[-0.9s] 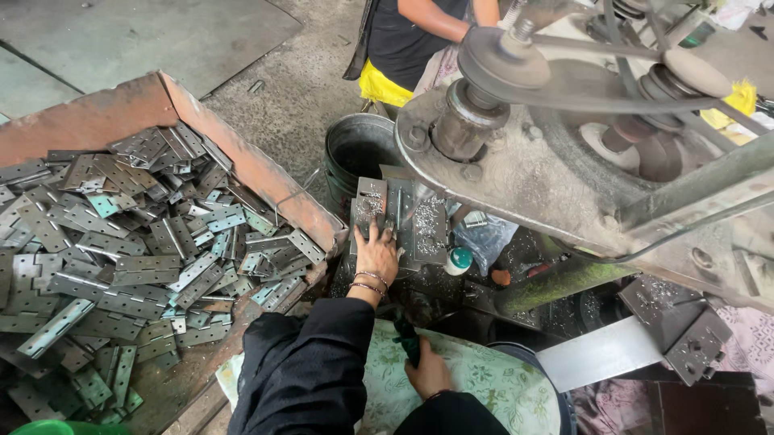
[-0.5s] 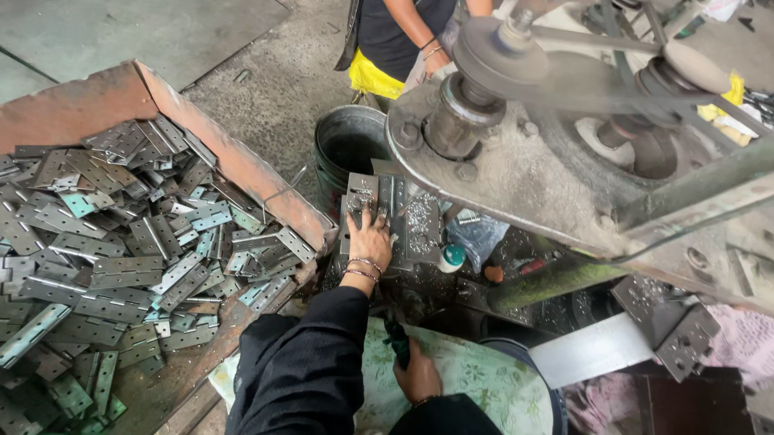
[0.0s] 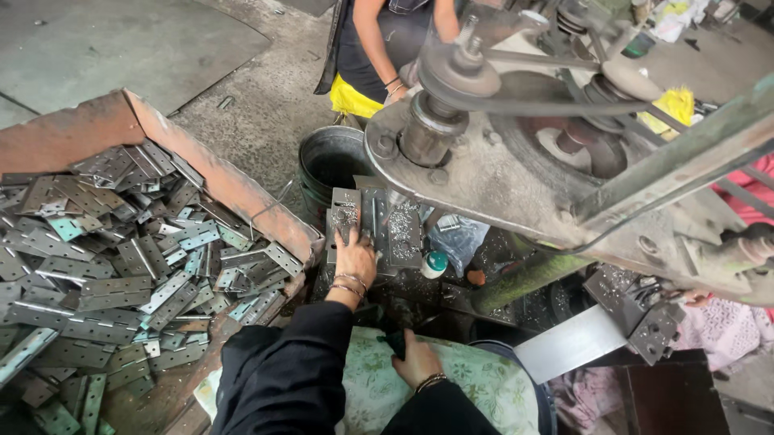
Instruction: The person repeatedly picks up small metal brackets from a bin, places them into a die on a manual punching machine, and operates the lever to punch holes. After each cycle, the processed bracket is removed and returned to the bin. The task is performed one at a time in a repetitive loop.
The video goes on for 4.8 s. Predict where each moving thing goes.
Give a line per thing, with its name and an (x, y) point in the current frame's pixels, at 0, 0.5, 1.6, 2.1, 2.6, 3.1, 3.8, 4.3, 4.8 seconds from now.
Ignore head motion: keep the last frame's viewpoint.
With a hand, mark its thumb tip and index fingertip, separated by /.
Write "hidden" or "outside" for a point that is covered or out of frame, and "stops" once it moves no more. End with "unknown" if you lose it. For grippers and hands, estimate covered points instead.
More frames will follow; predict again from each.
steel hinge with holes: (373, 220) (366, 246) (407, 263) (377, 247) (375, 236) (375, 228) (374, 223) (374, 220) (375, 213)
left hand: (375, 257)/(367, 247) (367, 259)/(360, 239) (379, 262)/(381, 253) (376, 275)/(368, 261) (375, 261)/(369, 261) (374, 259)/(370, 250) (372, 259)/(367, 251) (372, 257)/(369, 247) (374, 251)/(368, 239)
right hand: (393, 361)/(408, 333) (394, 360)/(408, 330) (416, 285)/(425, 272) (388, 288)/(388, 267) (392, 362)/(408, 325) (393, 359)/(406, 326) (395, 358)/(408, 326) (391, 364)/(404, 333) (393, 362)/(407, 333)

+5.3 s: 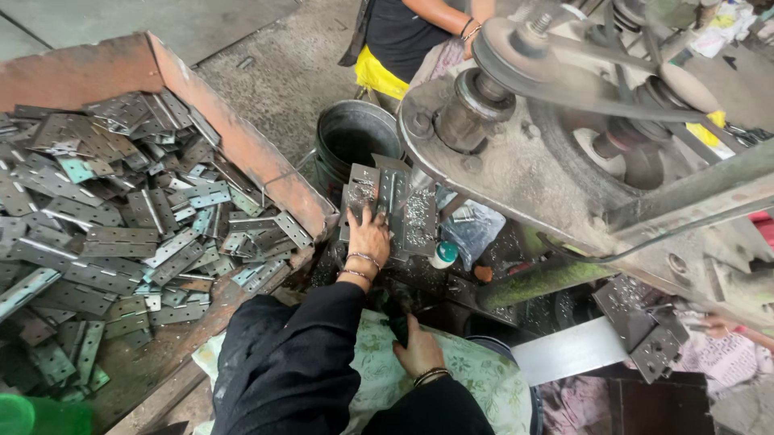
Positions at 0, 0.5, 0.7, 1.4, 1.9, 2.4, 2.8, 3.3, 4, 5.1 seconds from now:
dark green lever handle: (398, 324) (388, 335) (404, 338) (420, 333) (423, 338) (421, 335) (421, 342) (413, 346) (405, 338) (414, 349)
steel hinge with holes: hidden hidden hidden hidden hidden (155, 239) (188, 221) (405, 282) (398, 228) (392, 216)
left hand: (387, 231)/(382, 222) (393, 234)/(386, 222) (382, 244)/(373, 231) (192, 309)/(183, 287) (198, 265)/(172, 246) (185, 249)/(159, 243) (207, 241)/(191, 211) (382, 301)/(404, 288) (402, 276)/(420, 259) (406, 319)/(402, 309)
right hand: (396, 348)/(412, 317) (387, 356)/(404, 326) (396, 356)/(413, 328) (418, 347)/(421, 321) (418, 346)/(425, 322) (419, 346)/(420, 318) (415, 351)/(417, 321) (405, 354)/(409, 324) (398, 351)/(406, 321) (406, 342)/(406, 319)

